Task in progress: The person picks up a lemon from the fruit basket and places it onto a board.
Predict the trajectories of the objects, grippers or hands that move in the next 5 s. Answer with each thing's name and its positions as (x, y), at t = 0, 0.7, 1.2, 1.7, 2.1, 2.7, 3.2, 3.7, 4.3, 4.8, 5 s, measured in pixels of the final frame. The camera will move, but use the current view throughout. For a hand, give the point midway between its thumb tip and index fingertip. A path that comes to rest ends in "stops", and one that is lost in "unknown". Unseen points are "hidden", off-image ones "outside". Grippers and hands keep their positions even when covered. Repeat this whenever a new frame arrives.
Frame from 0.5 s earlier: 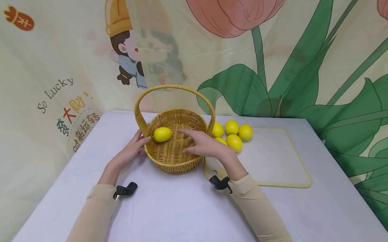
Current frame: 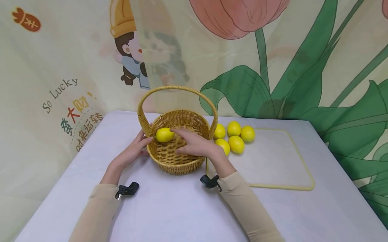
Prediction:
yellow lemon: (165, 135) (164, 135) (162, 145) (163, 154) (165, 155) (172, 156) (174, 157) (176, 155) (186, 148) (196, 144) (198, 143)
right hand: (171, 141) (164, 139) (163, 145) (158, 154) (162, 155) (167, 158) (169, 158) (170, 156) (180, 148) (190, 143) (193, 142)

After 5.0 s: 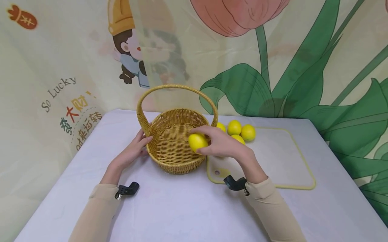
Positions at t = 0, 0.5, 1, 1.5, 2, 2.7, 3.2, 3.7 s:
yellow lemon: (198, 143) (206, 143) (217, 145) (239, 141) (252, 143) (254, 148) stops
right hand: (193, 142) (201, 143) (212, 145) (234, 139) (246, 141) (248, 147) stops

